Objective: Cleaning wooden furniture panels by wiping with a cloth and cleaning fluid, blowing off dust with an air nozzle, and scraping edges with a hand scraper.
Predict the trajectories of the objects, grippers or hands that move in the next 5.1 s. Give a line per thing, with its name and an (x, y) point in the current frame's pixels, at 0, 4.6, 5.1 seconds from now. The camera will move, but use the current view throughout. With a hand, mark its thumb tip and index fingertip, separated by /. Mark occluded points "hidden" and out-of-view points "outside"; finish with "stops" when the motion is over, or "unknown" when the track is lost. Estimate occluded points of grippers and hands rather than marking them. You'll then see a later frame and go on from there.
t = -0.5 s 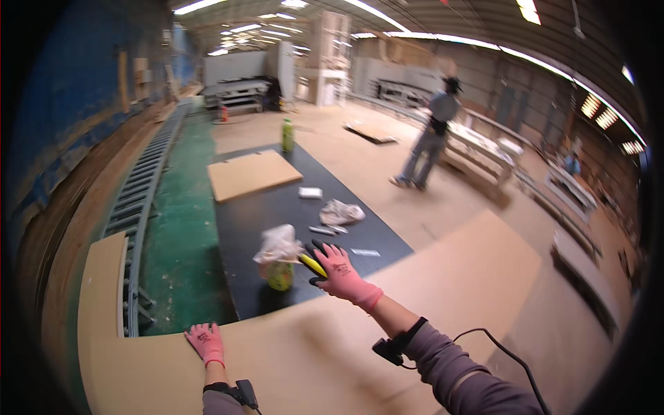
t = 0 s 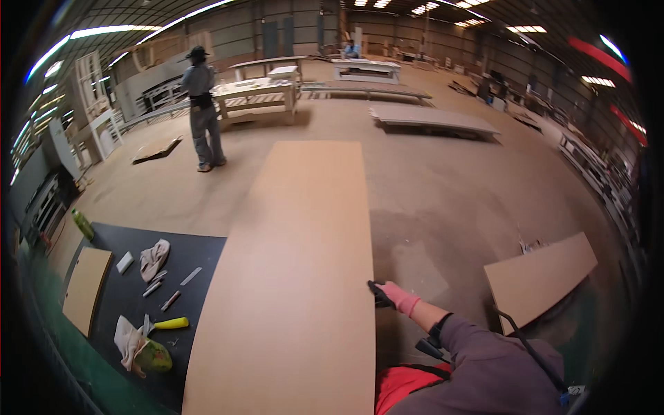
long plain wooden panel: (290, 301) (601, 325) (583, 285)
right hand: (371, 285)/(376, 289) (582, 333)/(580, 329) (589, 304)/(589, 301)

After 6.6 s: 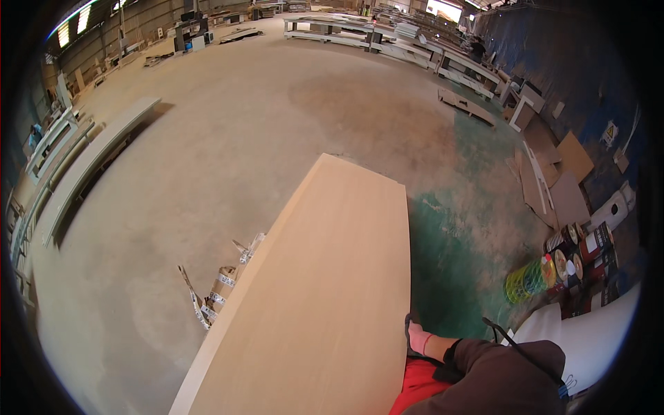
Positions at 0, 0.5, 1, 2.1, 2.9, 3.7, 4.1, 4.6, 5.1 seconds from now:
long plain wooden panel: (316, 316) (289, 338) (285, 348) (279, 383) (286, 323) (264, 364) (258, 384) (257, 380) (262, 373)
left hand: outside outside (201, 405)/(207, 413) outside outside outside outside stops
right hand: (408, 317)/(402, 323) (388, 318)/(380, 321) (379, 314)/(375, 319) (369, 310)/(366, 316) (365, 324)/(364, 327) (343, 332)/(344, 329) (347, 313)/(351, 322) unknown

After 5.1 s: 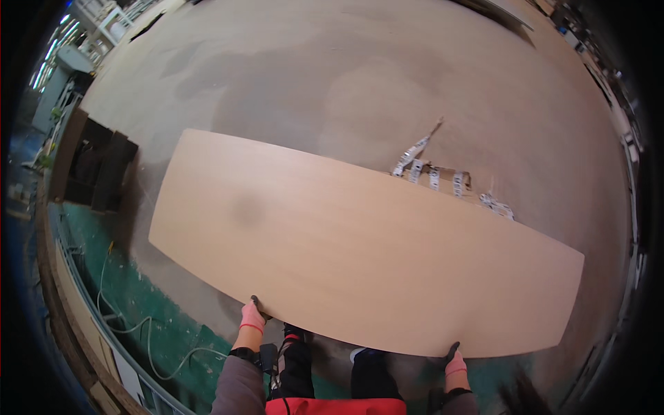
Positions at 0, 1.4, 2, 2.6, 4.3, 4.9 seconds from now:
long plain wooden panel: (358, 254) (332, 151) (332, 151) (332, 151) hidden hidden
left hand: (250, 297)/(254, 298) (195, 400)/(202, 395) (202, 412)/(201, 407) (77, 310)/(81, 308) (97, 298)/(103, 303) (103, 283)/(107, 285)
right hand: (455, 339)/(439, 343) (191, 366)/(201, 359) (217, 294)/(230, 294) (69, 263)/(75, 265) (79, 251)/(84, 247) (82, 254)/(85, 251)

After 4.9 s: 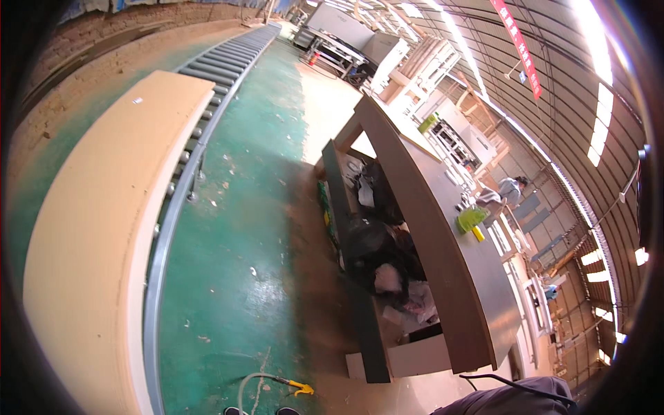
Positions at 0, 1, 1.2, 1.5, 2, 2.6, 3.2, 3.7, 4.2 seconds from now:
grooved wooden panel with white sticker: (93, 244) (93, 244) (93, 244) (93, 244) (93, 244) (88, 248) (86, 263) (83, 286) (71, 281)
yellow air blow gun with hose: (302, 388) (256, 389) (243, 383) (263, 282) (245, 188) (146, 261) (117, 188) (85, 291) (132, 369)
left hand: outside outside outside outside (188, 332)/(188, 328) (99, 326)/(103, 328) (98, 383)/(100, 381) (112, 404)/(112, 402) unknown
right hand: outside (306, 364)/(302, 377) (264, 360)/(263, 374) (256, 262)/(254, 274) (235, 160)/(228, 174) (121, 243)/(136, 250) (85, 184)/(90, 194) (50, 284)/(61, 282) (83, 357)/(86, 345)

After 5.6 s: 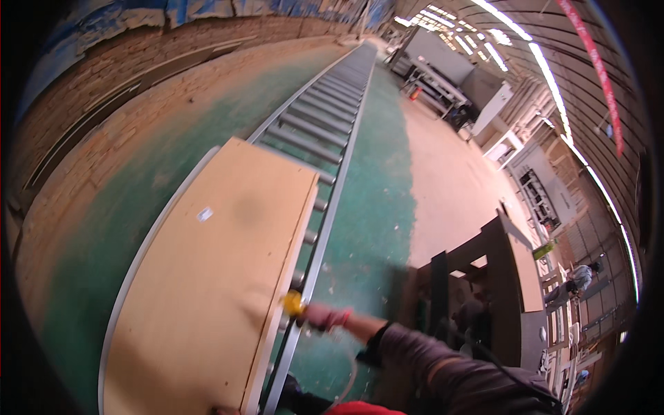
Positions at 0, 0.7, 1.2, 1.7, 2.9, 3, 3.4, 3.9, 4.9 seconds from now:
grooved wooden panel with white sticker: (192, 327) (183, 319) hidden hidden (199, 371) (200, 375) (223, 393) outside (130, 390)
yellow air blow gun with hose: (293, 304) (268, 358) (253, 364) (255, 361) (282, 337) (284, 342) (329, 368) outside (329, 264)
left hand: (234, 405)/(228, 401) (171, 410)/(163, 402) unknown
right hand: (316, 319)/(318, 318) (272, 371)/(268, 361) (251, 376)/(250, 373) (252, 377)/(253, 375) (280, 361)/(283, 362) (282, 364)/(285, 365) (330, 397)/(332, 400) outside (325, 297)/(327, 306)

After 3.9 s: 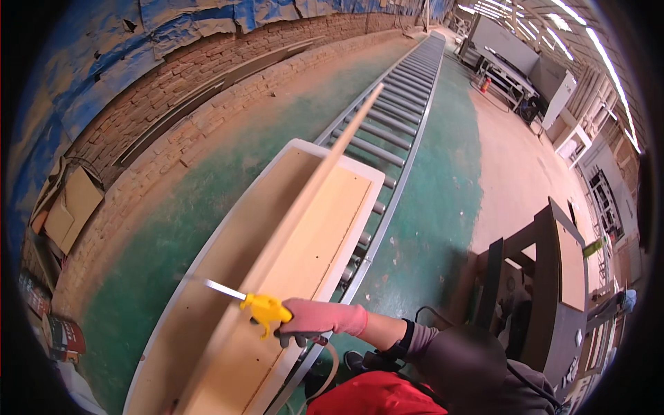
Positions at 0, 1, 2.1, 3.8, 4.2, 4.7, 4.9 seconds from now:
grooved wooden panel with white sticker: (239, 311) (217, 286) (186, 364) (232, 275) (254, 278) (256, 277) (255, 297)
yellow air blow gun with hose: (266, 309) (390, 219) outside (301, 367) (334, 371) (340, 329) (363, 295)
left hand: (191, 410)/(177, 392) (135, 361)/(123, 356) (149, 347)/(141, 351) (158, 371)/(133, 352) (162, 368)/(142, 355) (174, 377)/(147, 364) (195, 399)/(174, 378)
right hand: (283, 334)/(274, 333) (380, 232)/(381, 240) outside (308, 377)/(305, 365) (347, 365)/(337, 360) (322, 361)/(315, 351) (296, 345)/(282, 338)

